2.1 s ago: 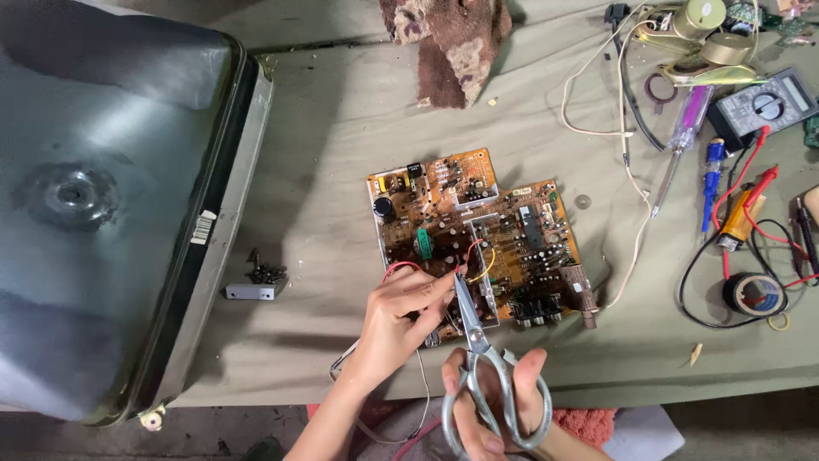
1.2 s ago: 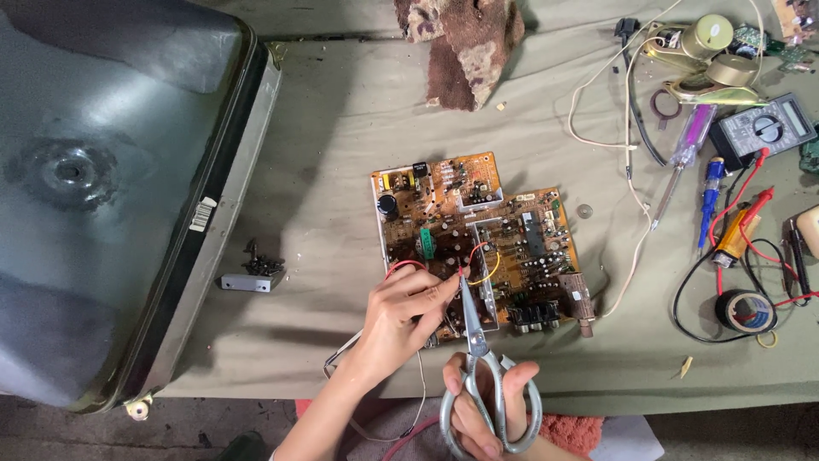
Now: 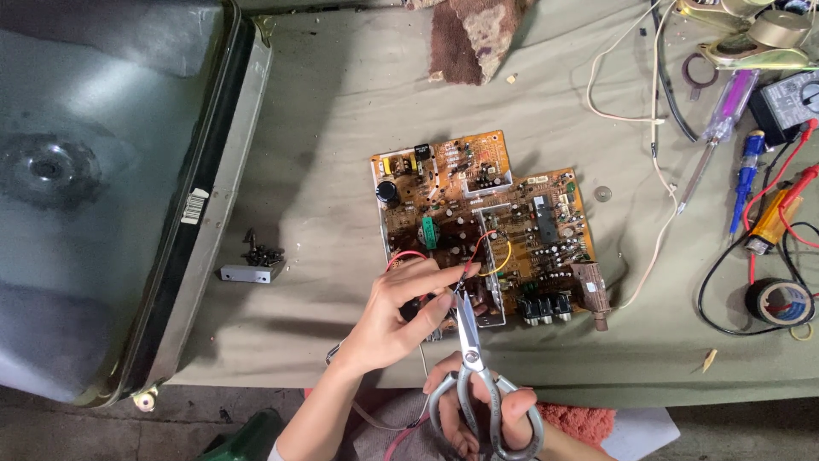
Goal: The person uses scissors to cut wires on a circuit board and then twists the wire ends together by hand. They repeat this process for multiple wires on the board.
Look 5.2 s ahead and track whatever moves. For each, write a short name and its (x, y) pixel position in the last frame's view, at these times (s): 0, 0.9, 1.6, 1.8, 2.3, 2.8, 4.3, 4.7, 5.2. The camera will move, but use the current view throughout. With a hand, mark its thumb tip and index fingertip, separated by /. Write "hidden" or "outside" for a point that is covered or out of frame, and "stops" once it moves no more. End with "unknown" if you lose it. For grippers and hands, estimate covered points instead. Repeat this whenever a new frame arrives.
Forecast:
grey-handled metal scissors: (475, 371) (635, 324) (674, 244) (675, 251) stops
thin red and blue wires: (468, 264) (463, 273) (462, 289) (459, 296) (450, 306) (450, 304) (452, 318) (462, 310) (464, 310)
left hand: (451, 293)/(475, 268) (451, 288)/(462, 306) (448, 317)/(465, 305) (446, 322)/(464, 314) (443, 323)/(444, 326) (449, 321)/(437, 323) (436, 321)/(441, 326) (444, 318)/(448, 323) (450, 322)/(436, 328)
right hand: (528, 398)/(426, 386) (610, 343)/(615, 290) (666, 279)/(683, 268) (580, 309)/(575, 290) (462, 307)/(461, 294) (461, 306)/(459, 297) (467, 311)/(466, 305) (475, 307)/(473, 306) (480, 301)/(475, 301)

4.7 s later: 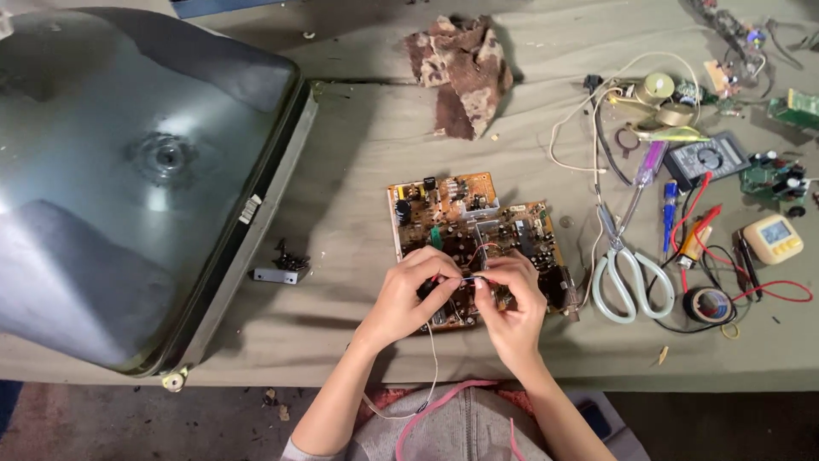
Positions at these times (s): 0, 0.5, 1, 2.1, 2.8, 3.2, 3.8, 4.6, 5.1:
thin red and blue wires: (470, 277) (470, 279) (470, 279) (466, 289) (478, 278) (478, 272) (475, 270) (470, 268) (481, 260)
left hand: (457, 279)/(460, 283) (461, 285)/(450, 290) (459, 285)/(454, 286) (459, 279)/(462, 286) (460, 276)/(461, 283) (456, 271)/(456, 278) (458, 273)/(465, 270) (460, 273)/(461, 272) (466, 259)/(474, 250)
right hand: (478, 278)/(477, 275) (481, 276)/(478, 273) (482, 278)/(483, 258) (472, 295)/(470, 294) (494, 264)/(497, 275) (569, 285)/(564, 292) (604, 367)/(592, 353) (482, 264)/(478, 260) (489, 273)/(493, 258)

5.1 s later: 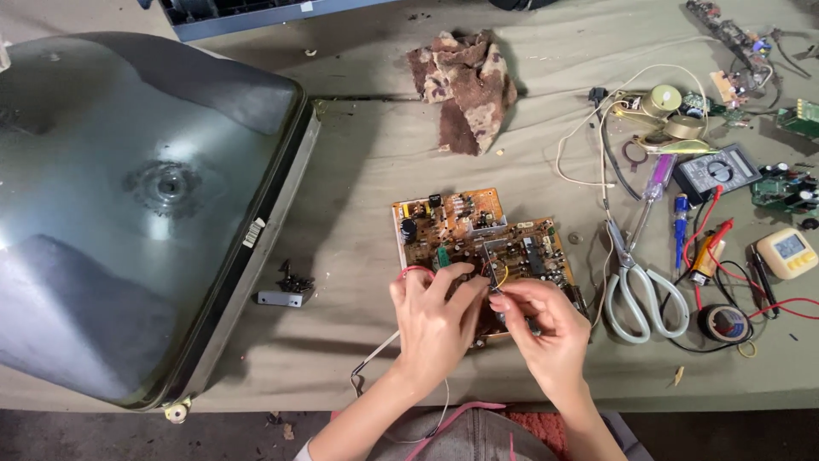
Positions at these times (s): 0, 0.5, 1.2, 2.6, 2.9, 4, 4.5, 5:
thin red and blue wires: (493, 291) (503, 296) (496, 305) (501, 321) (502, 321) (499, 318) (502, 311) (498, 305)
left hand: (477, 289)/(485, 279) (500, 326)/(502, 290) (491, 310)/(500, 289) (479, 309)/(493, 318) (476, 304)/(493, 319) (482, 303)/(486, 312) (487, 305)/(487, 316) (489, 310)/(483, 312)
right hand: (501, 304)/(505, 289) (512, 297)/(508, 293) (511, 305)/(511, 300) (512, 321)/(520, 336) (522, 333)/(528, 342) (510, 323)/(514, 337) (510, 317)/(522, 329) (512, 310)/(503, 307)

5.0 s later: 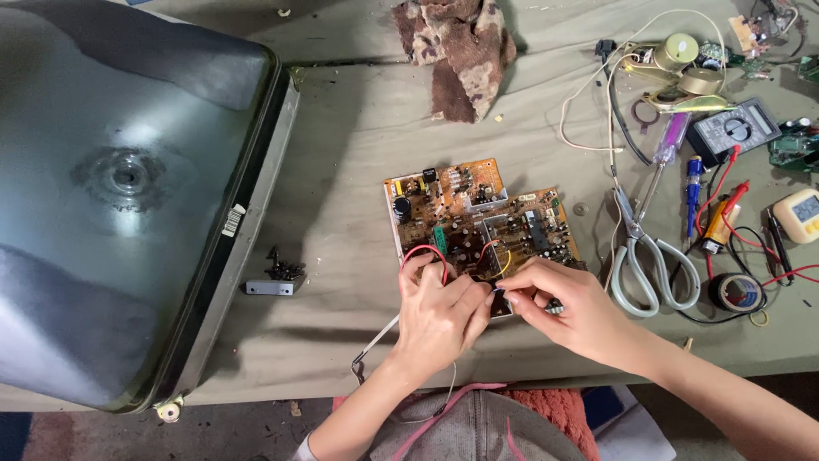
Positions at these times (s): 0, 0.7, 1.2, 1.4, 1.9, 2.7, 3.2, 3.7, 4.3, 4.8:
grey-handled metal scissors: (640, 247) (640, 247) (640, 247) (640, 247) (640, 247) (646, 246) (737, 315) (558, 365) (541, 365) (540, 364)
thin red and blue wires: (498, 291) (496, 296) (495, 292) (495, 295) (499, 294) (505, 291) (501, 296) stops
left hand: (488, 297)/(482, 299) (493, 301)/(483, 306) (486, 299)/(479, 303) (490, 299)/(480, 304) (491, 298)/(486, 293) (498, 297)/(498, 288) (497, 298)/(503, 287) (496, 301)/(510, 294) (504, 300)/(506, 299) (501, 296)/(501, 302)
right hand: (514, 296)/(504, 294) (500, 291)/(512, 295) (511, 298)/(498, 290) (507, 294)/(499, 288) (505, 281)/(510, 304) (648, 287)/(675, 264) (707, 359)/(671, 325) (555, 394)/(560, 400) (554, 395)/(547, 397) (549, 390)/(545, 390)

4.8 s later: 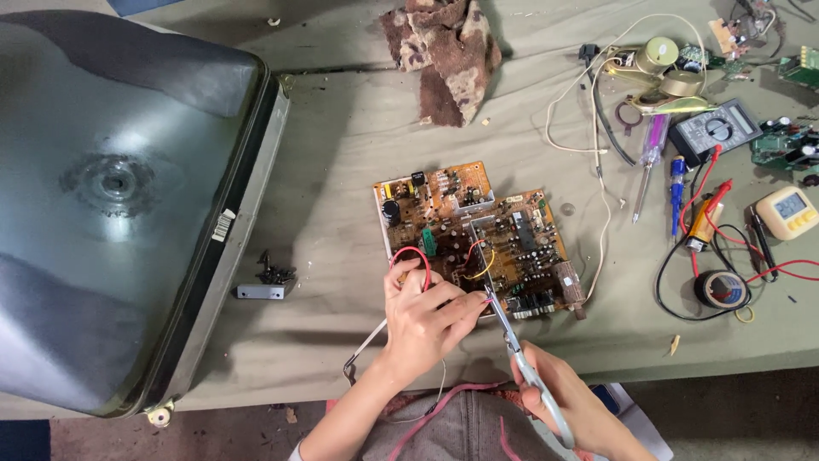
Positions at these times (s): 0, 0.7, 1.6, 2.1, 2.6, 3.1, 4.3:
grey-handled metal scissors: (523, 362) (527, 358) (594, 348) (565, 349) (575, 345) (618, 315) (501, 322)
thin red and blue wires: (486, 298) (486, 299) (487, 303) (463, 287) stops
thin yellow wire: (489, 264) (489, 264) (489, 264) (489, 264) (489, 264) hidden (453, 264)
left hand: (481, 295)/(482, 301) (479, 296)/(485, 300) (485, 301)/(492, 299) (472, 314)/(482, 313) (373, 289)/(380, 276) (523, 280)/(491, 248) (455, 276)/(476, 262)
right hand: (531, 387)/(529, 388) (508, 381)/(549, 377) (550, 347)/(587, 343) (532, 357)/(551, 359) (539, 350)/(537, 358) (581, 330)/(573, 333) (545, 322)/(500, 384)

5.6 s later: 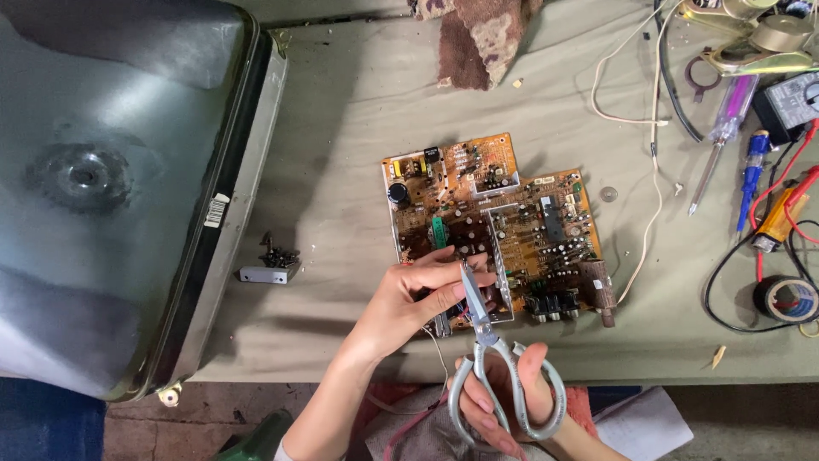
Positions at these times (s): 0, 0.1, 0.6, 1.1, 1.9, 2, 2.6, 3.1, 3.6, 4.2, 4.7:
grey-handled metal scissors: (491, 351) (491, 350) (493, 349) (493, 346) (490, 348) (489, 348) (536, 359) (706, 268) (677, 222) stops
thin yellow wire: (462, 278) (462, 277) (464, 278) (466, 277) (468, 278) (468, 279) (466, 281) (467, 284) (472, 288) (470, 267) (459, 259)
left hand: (468, 289)/(489, 277) (468, 288)/(489, 276) (467, 290)/(487, 275) (470, 291)/(488, 290) (471, 292)/(489, 291) (473, 291)/(491, 281) (468, 293)/(485, 281) (453, 285)/(473, 288) (462, 283)/(478, 297) (462, 271)/(472, 277) (447, 266)/(462, 268)
right hand: (541, 351)/(485, 408) (539, 348)/(484, 404) (546, 347)/(491, 409) (550, 344)/(493, 407) (548, 348)/(493, 407) (547, 348)/(493, 406) (595, 392)/(519, 411) (679, 285)/(710, 310) (596, 258)/(593, 237) (479, 259)/(479, 256) (477, 267)/(494, 226)

